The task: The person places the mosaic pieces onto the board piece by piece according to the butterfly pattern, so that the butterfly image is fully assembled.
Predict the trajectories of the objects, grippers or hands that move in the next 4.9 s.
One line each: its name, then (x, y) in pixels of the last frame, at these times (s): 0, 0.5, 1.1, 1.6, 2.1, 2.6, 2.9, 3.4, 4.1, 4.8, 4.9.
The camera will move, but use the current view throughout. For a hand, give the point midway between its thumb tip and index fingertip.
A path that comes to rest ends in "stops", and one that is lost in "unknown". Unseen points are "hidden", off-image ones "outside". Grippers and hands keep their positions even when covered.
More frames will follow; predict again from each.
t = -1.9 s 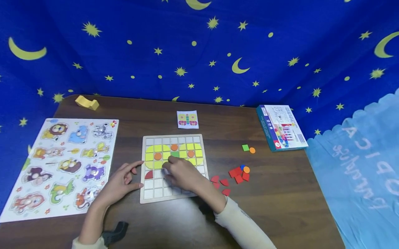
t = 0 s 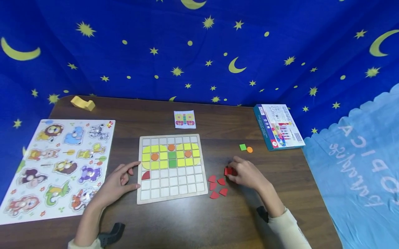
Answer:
red square tile: (228, 171) (203, 173) (164, 174) (154, 175) stops
red square tile: (236, 170) (236, 170) (236, 170) (236, 170) (236, 170) (236, 170) (236, 170) (237, 171) (236, 169) (202, 168) (194, 168)
right hand: (226, 173) (200, 175) (163, 176) (152, 174) (154, 175) (192, 170) (216, 171) (237, 173) (236, 172) (200, 170) (193, 171)

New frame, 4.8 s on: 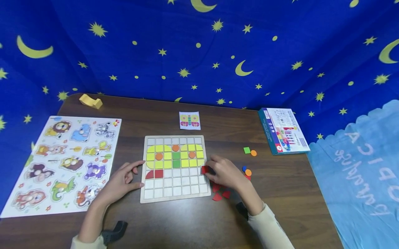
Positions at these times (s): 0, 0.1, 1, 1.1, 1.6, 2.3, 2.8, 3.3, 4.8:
red square tile: (205, 169) (198, 170) (168, 173) stops
green square tile: (247, 150) (247, 150) (247, 150) (247, 150) (247, 150) (247, 150) (247, 150) (242, 152) (176, 173)
right hand: (204, 171) (197, 172) (168, 174) (167, 174) (171, 173) (234, 155) (248, 152) (241, 154) (175, 175)

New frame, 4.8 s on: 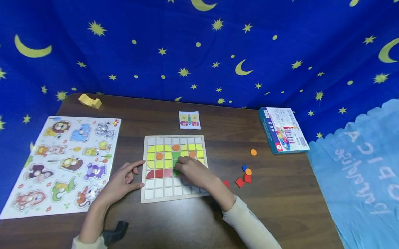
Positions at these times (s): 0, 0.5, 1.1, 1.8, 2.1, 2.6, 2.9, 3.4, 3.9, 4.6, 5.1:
red square tile: (247, 178) (247, 178) (248, 178) (248, 178) (247, 178) (248, 178) (248, 178) (242, 174) (209, 171) (187, 171) (186, 171)
right hand: (175, 175) (186, 169) (227, 167) (247, 180) (247, 180) (247, 179) (247, 181) (241, 177) (207, 173) (185, 173) (185, 173)

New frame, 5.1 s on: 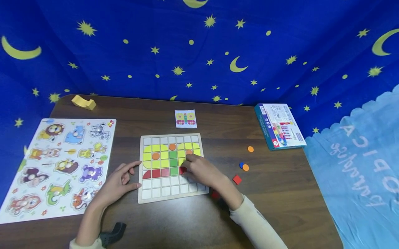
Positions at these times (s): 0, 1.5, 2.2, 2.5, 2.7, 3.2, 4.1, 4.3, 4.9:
red square tile: (237, 179) (231, 175) (195, 170) (192, 169) stops
right hand: (182, 172) (231, 177) (194, 172) (190, 171) (190, 171) (204, 172) (223, 185) (225, 190) (218, 189)

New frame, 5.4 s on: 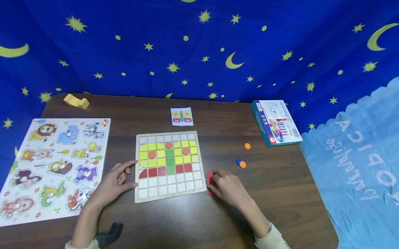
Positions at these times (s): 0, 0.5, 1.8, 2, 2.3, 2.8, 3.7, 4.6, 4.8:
red quarter-circle tile: (211, 181) (211, 181) (196, 166) stops
right hand: (210, 185) (209, 183) (192, 168) (191, 168) (191, 168) (210, 171) (210, 194) stops

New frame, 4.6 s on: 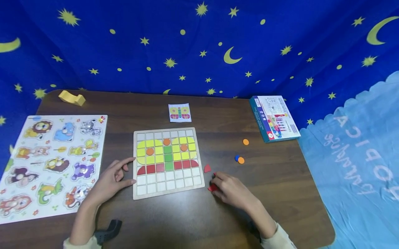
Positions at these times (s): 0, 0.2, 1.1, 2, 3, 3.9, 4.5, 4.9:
red quarter-circle tile: (212, 188) (212, 188) (210, 187) (182, 177) (140, 179) stops
right hand: (211, 190) (211, 189) (211, 190) (182, 180) (141, 179) (166, 172) (237, 160) (242, 163)

